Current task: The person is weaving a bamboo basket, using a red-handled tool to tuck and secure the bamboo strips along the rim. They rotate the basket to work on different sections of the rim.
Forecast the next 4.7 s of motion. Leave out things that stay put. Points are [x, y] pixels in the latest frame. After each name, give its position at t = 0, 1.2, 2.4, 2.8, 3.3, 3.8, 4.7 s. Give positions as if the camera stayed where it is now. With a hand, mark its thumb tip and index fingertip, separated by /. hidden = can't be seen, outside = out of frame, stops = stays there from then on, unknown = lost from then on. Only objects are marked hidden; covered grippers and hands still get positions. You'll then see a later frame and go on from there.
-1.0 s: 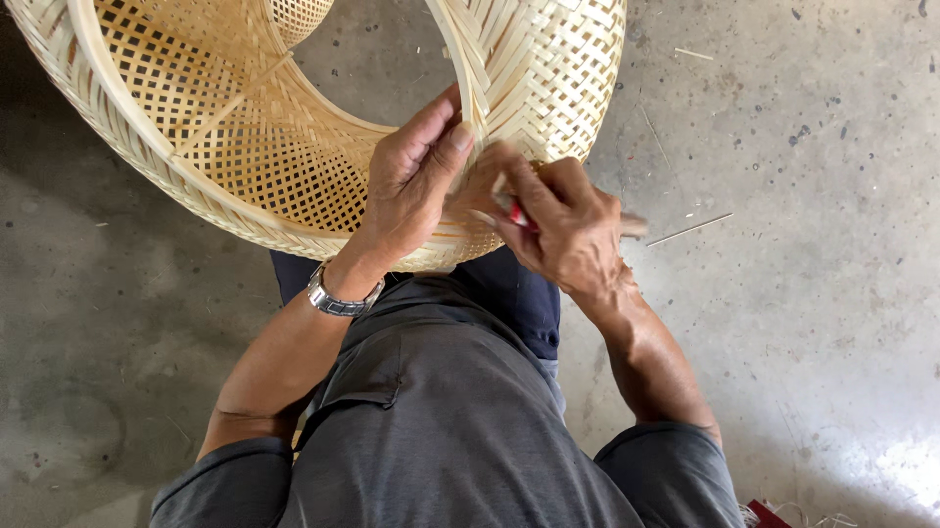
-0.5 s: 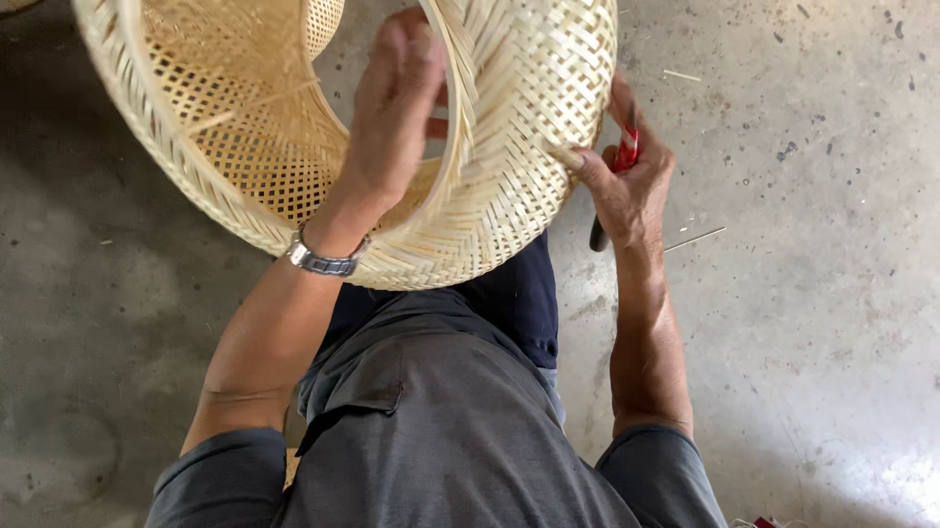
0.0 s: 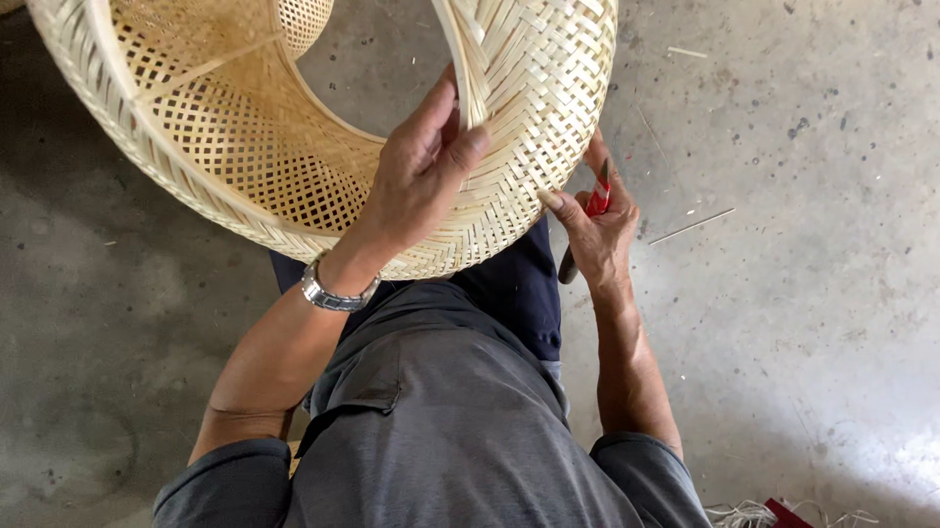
large woven bamboo basket: [331, 110] [310, 119] [295, 119] [299, 116] [301, 116] [306, 111] [322, 105]
red-handled knife tool: [592, 213] [590, 231] [569, 206] [547, 200] [541, 202] [564, 212] [545, 247]
left hand: [483, 128]/[481, 51] [480, 172]/[469, 97] [478, 173]/[463, 93] [472, 171]/[459, 87] [471, 165]/[457, 79] [476, 161]/[466, 85] [486, 171]/[486, 116]
right hand: [542, 187]/[594, 126] [544, 215]/[563, 166] [513, 206]/[520, 160] [505, 203]/[512, 153] [499, 200]/[506, 148] [513, 208]/[517, 162] [513, 204]/[521, 203]

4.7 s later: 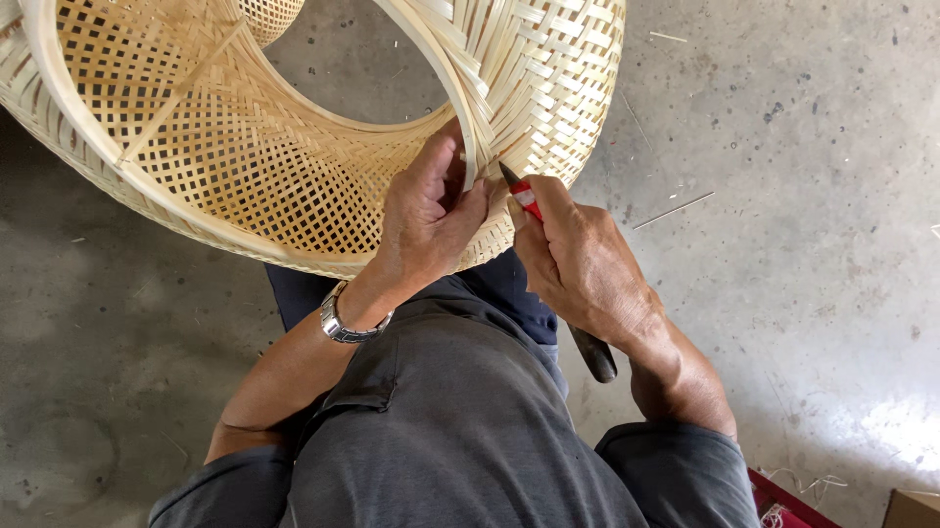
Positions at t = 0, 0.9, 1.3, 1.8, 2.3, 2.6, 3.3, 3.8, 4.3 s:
large woven bamboo basket: [311, 111] [282, 116] [283, 114] [290, 109] [302, 111] [304, 112] [302, 114] [311, 117] [319, 125]
red-handled knife tool: [551, 257] [524, 267] [513, 254] [577, 232] [573, 220] [572, 209] [606, 198] [612, 179] [596, 201]
left hand: [488, 177]/[488, 120] [487, 180]/[474, 116] [480, 171]/[473, 110] [479, 165]/[476, 120] [484, 153]/[476, 115] [483, 156]/[476, 98] [486, 157]/[478, 109] [468, 146]/[445, 147] [449, 30]/[486, 10]
right hand: [517, 214]/[525, 211] [500, 213]/[508, 186] [498, 201]/[494, 180] [559, 195]/[553, 172] [533, 203]/[510, 153] [515, 197]/[505, 150] [578, 145]/[588, 107] [567, 159]/[616, 68] [548, 173]/[589, 108]

